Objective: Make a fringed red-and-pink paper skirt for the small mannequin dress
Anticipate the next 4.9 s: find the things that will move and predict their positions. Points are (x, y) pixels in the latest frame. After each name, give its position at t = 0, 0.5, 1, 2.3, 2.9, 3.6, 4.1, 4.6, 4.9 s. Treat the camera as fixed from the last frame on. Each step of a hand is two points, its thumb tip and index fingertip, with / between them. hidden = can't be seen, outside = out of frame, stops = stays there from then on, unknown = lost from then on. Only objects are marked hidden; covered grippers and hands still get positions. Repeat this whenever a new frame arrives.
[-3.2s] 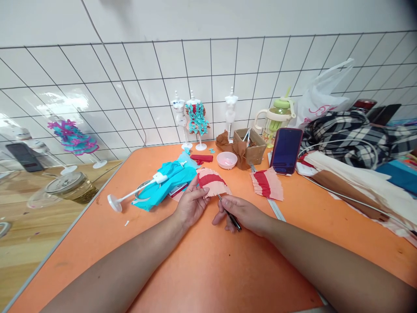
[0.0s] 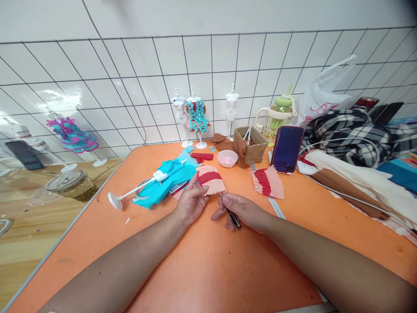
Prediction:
pink paper strip with red band: (210, 177) (209, 178) (212, 177) (207, 177) (225, 185) (229, 184) (225, 186) (203, 175) (206, 177)
black thread snips: (230, 212) (231, 213) (231, 212) (248, 190) (246, 183) (252, 180) (249, 181) (232, 206) (230, 208)
left hand: (210, 187)/(204, 166) (210, 187)/(203, 167) (209, 188)/(204, 167) (205, 186)/(205, 166) (210, 181)/(222, 179) (216, 189)/(224, 194) (223, 195)/(225, 192) (214, 185)/(209, 179) (216, 188)/(213, 183)
right hand: (223, 196)/(223, 209) (222, 197)/(224, 210) (223, 196)/(223, 210) (236, 181)/(241, 189) (229, 194)/(242, 187) (232, 189)/(246, 186) (232, 189)/(243, 187) (227, 194)/(223, 208) (225, 194)/(221, 207)

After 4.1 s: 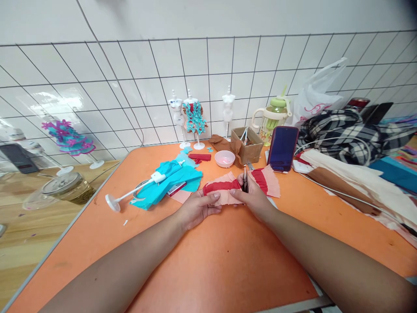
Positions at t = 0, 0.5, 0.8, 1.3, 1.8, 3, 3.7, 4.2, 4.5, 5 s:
pink paper strip with red band: (222, 186) (201, 176) (203, 177) stops
black thread snips: (246, 180) (229, 205) (227, 207) (230, 209) stops
left hand: (221, 195)/(222, 191) (211, 185)/(206, 179) (214, 188)/(211, 183) (215, 191)/(213, 184) (215, 192)/(213, 184) (215, 193)/(213, 179) (214, 188)/(213, 185) (214, 187)/(211, 182) (214, 188)/(212, 182) (213, 188)/(212, 178)
right hand: (229, 189)/(240, 186) (224, 193)/(220, 207) (222, 194)/(219, 207) (222, 195)/(221, 207) (222, 194)/(223, 207) stops

